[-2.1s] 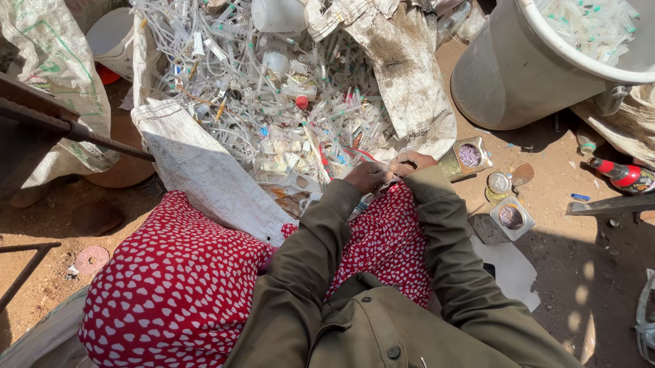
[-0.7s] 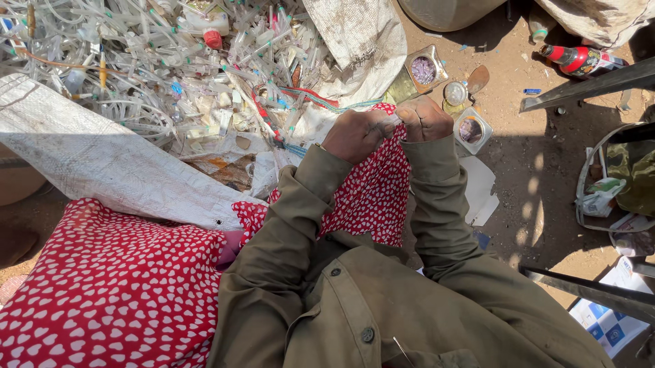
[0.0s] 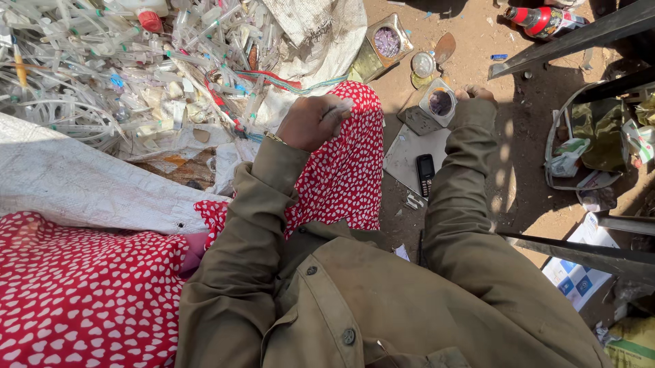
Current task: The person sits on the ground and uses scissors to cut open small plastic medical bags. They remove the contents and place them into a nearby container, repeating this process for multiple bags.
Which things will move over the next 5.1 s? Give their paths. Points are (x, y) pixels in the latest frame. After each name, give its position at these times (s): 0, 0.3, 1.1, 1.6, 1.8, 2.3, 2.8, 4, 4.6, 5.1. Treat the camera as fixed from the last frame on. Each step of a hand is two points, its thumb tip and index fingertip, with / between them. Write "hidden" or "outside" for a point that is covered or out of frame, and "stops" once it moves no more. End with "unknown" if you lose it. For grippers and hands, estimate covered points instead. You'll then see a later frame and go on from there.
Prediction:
small metal scissors: (378, 107) (383, 107) (349, 86) (330, 73) (247, 76) (257, 86) (264, 97) (289, 70) (280, 91) hidden
clear plastic syringe barrel: (336, 108) (350, 112) (321, 95) (223, 89) (147, 93) (162, 99) hidden hidden hidden hidden
clear syringe with green tip: hidden hidden hidden hidden hidden (233, 76) (237, 71) (204, 71) (207, 63) (147, 80)
left hand: (348, 106)/(342, 116) (357, 114)/(349, 126) (318, 92)/(332, 97) (198, 68)/(225, 78) (110, 82)/(134, 80) (121, 74)/(146, 88) (227, 64)/(239, 56) (211, 61)/(184, 27) (222, 67)/(226, 72) (157, 71)/(135, 66)
right hand: (453, 87)/(458, 87) (363, 105)/(362, 104) (484, 76)/(487, 78) (316, 73)/(316, 67) (260, 71)/(260, 69) (251, 76)/(246, 66) (260, 86)/(254, 95) (291, 52)/(286, 38) (283, 96)/(291, 88) outside

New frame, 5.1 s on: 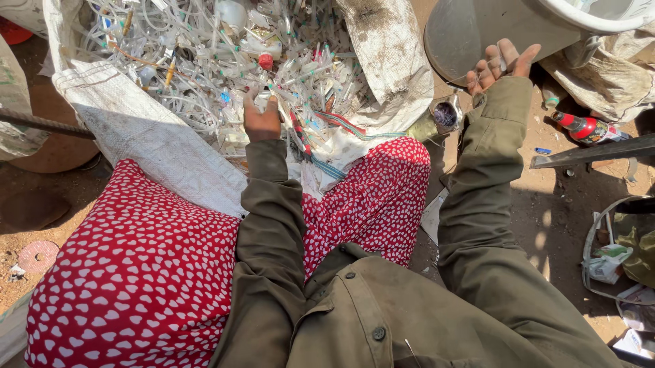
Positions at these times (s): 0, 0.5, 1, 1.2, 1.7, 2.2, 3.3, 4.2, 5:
small metal scissors: hidden hidden hidden hidden hidden hidden hidden (374, 82) (319, 108)
clear syringe with green tip: (262, 99) (353, 114) (309, 100) (325, 107) (400, 140) (396, 153) (265, 108) (345, 90) (350, 108)
clear syringe with green plunger: hidden hidden hidden hidden hidden hidden hidden (368, 75) (361, 109)
left hand: (272, 94)/(257, 87) (357, 112)/(359, 117) (319, 98)/(325, 98) (337, 107)/(337, 102) (402, 141)/(402, 143) (405, 143)/(406, 151) (249, 87)/(256, 92) (346, 117)/(343, 126) (355, 128)/(359, 129)
right hand: (533, 49)/(499, 43) (365, 119)/(374, 102) (429, 103)/(441, 86) (438, 121)/(446, 96) (460, 143)/(462, 135) (532, 159)/(536, 159) (298, 114)/(306, 110) (383, 64)/(375, 51) (360, 98)/(359, 94)

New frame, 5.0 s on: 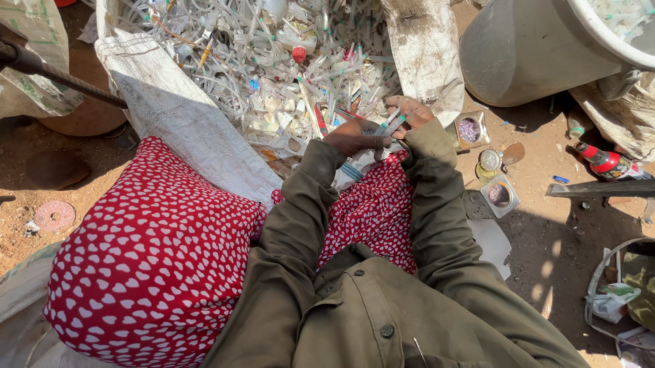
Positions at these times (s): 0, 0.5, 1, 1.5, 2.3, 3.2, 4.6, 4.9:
small metal scissors: (353, 119) (416, 129) (384, 132) (397, 172) (368, 134) hidden hidden hidden
clear syringe with green tip: (385, 123) (371, 115) (322, 96) hidden hidden hidden hidden hidden
clear syringe with green plunger: (395, 125) (380, 111) (327, 103) hidden hidden hidden hidden hidden
clear plastic syringe barrel: hidden hidden hidden hidden (357, 120) (338, 118) hidden (347, 68)
left hand: (388, 143)/(390, 144) (380, 125)/(379, 139) (348, 103)/(353, 97) (465, 49)/(469, 43) (352, 112)/(363, 106) (328, 105)/(344, 98) (328, 74)/(344, 70) (327, 52)/(347, 44)
right hand: (395, 114)/(394, 110) (424, 107)/(418, 110) (396, 139)/(393, 147) (397, 171)/(397, 151) (360, 138)/(363, 135) (529, 189)/(530, 195) (444, 112)/(438, 111) (507, 156)/(499, 148)

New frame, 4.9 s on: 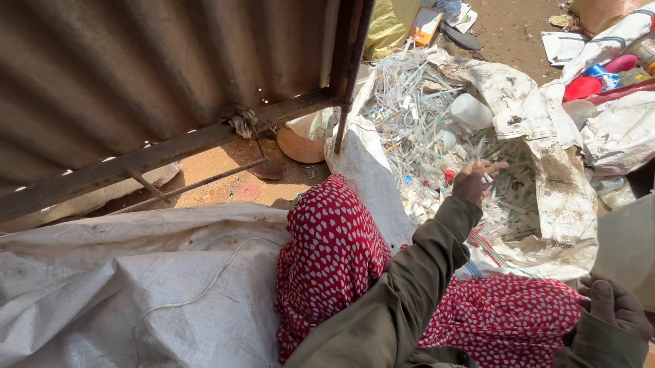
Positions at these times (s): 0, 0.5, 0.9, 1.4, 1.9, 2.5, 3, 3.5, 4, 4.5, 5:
clear plastic syringe barrel: (485, 176) (495, 179) (493, 209) (471, 211) (433, 197) (442, 201) (433, 197) (450, 222) (416, 191) (418, 192) hidden
clear syringe with green tip: hidden hidden hidden hidden hidden hidden hidden (464, 211) (452, 204) (442, 197) (431, 191)
left hand: (478, 160)/(492, 163) (487, 160)/(498, 162) (487, 199)/(497, 200) (477, 199)/(483, 197) (426, 186)/(433, 195) (435, 184)/(443, 193) (425, 179)/(434, 187) (445, 202)/(454, 209) (411, 171)/(415, 175) (410, 171)/(419, 181) (445, 192)/(444, 196)
right hand: (602, 290)/(595, 286) (597, 269)/(594, 260) (516, 231)/(515, 227) (477, 230)/(474, 232) (633, 313)/(638, 319) outside (453, 246)/(456, 246) (474, 214)/(469, 214) (427, 220)/(427, 218) (425, 230)/(427, 222) (454, 201)/(453, 201)

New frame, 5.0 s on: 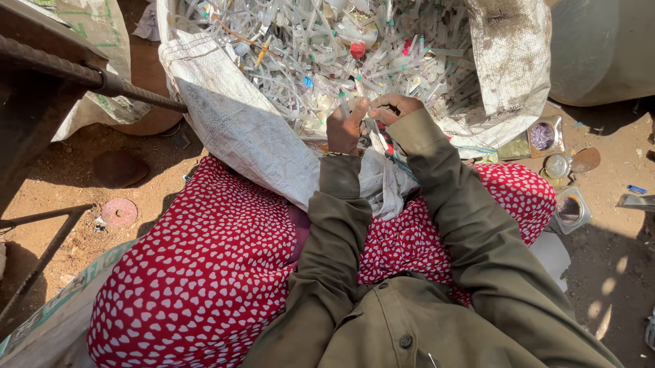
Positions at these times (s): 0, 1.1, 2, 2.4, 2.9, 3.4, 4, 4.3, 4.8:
small metal scissors: hidden hidden hidden hidden (410, 110) (407, 105) (410, 107) (399, 110) (424, 115)
clear syringe with green tip: (345, 105) (338, 107) (346, 113) (365, 105) (346, 98) (339, 98) (354, 93) (356, 97) (342, 107)
left hand: (361, 102)/(363, 102) (341, 95)/(349, 101) (326, 88)/(345, 84) (379, 100)/(383, 101) (340, 88)/(362, 95) (354, 92)/(360, 90) (370, 90)/(370, 84) (376, 93)/(380, 88) (355, 98)/(364, 96)
right hand: (375, 115)/(375, 111) (619, 206)/(629, 209) (386, 118)/(395, 114) (396, 117)/(396, 113) (406, 82)/(409, 82) (402, 83)/(404, 77) (388, 85)/(389, 82) (398, 119)/(392, 119) (420, 134)/(424, 127)

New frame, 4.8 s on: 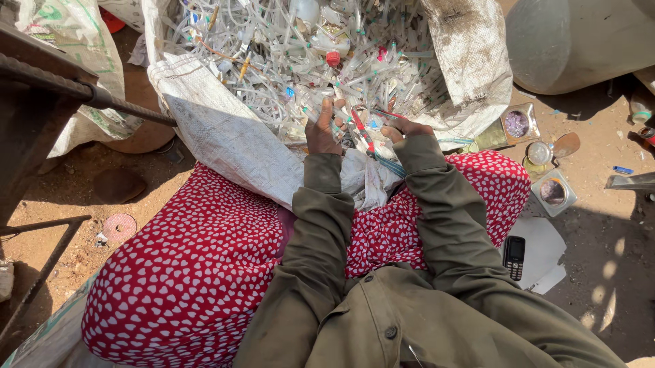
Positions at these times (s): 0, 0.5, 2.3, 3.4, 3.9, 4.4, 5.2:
left hand: (321, 106)/(331, 104) (565, 6)/outside (299, 85)/(307, 90) (311, 85)/(316, 94) (473, 105)/(471, 107) (507, 132)/(506, 124) (392, 113)/(399, 109)

